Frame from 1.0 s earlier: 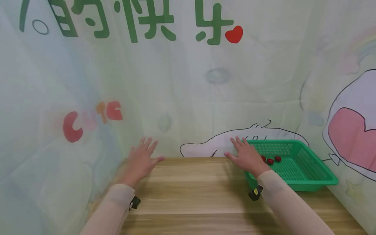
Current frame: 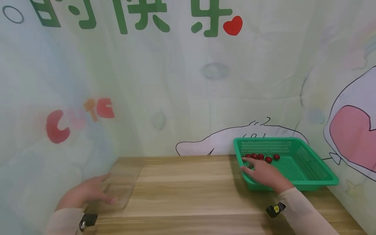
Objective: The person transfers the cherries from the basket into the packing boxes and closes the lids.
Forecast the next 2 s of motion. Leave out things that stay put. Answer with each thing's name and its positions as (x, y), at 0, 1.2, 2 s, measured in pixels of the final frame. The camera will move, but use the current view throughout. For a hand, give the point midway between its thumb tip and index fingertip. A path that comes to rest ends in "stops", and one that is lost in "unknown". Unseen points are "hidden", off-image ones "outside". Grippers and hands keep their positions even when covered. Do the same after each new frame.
clear plastic packing box: (120, 183) (154, 177) (164, 178)
green plastic basket: (284, 164) (281, 164) (274, 166)
left hand: (108, 185) (143, 179) (153, 179)
right hand: (233, 163) (230, 164) (223, 166)

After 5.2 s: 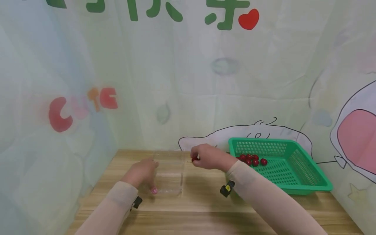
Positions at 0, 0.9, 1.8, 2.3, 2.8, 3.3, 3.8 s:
red cherry: (194, 158) (158, 184) stops
red cherry: (264, 162) (264, 162) (264, 162) (264, 162) (263, 159) (263, 156) (237, 138)
right hand: (186, 161) (154, 184) (219, 142) (247, 151) unknown

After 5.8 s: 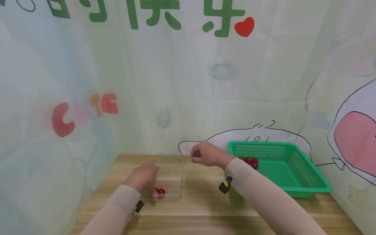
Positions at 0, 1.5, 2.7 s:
red cherry: (255, 161) (255, 161) (227, 144)
right hand: (185, 160) (245, 160) (219, 149)

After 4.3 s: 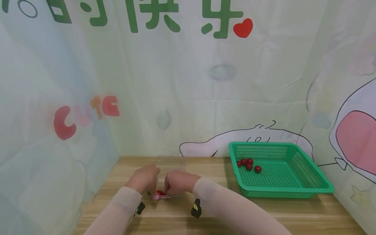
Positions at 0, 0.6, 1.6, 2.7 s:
red cherry: (258, 169) (258, 169) (258, 169) (256, 158)
right hand: (162, 193) (177, 168) (242, 157) (247, 160)

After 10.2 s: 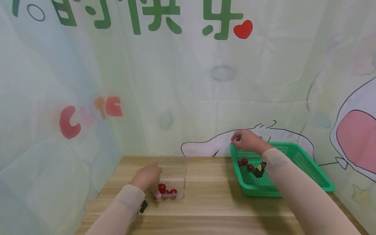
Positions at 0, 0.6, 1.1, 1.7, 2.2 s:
red cherry: (250, 168) (250, 168) (250, 167) (253, 163) (240, 147)

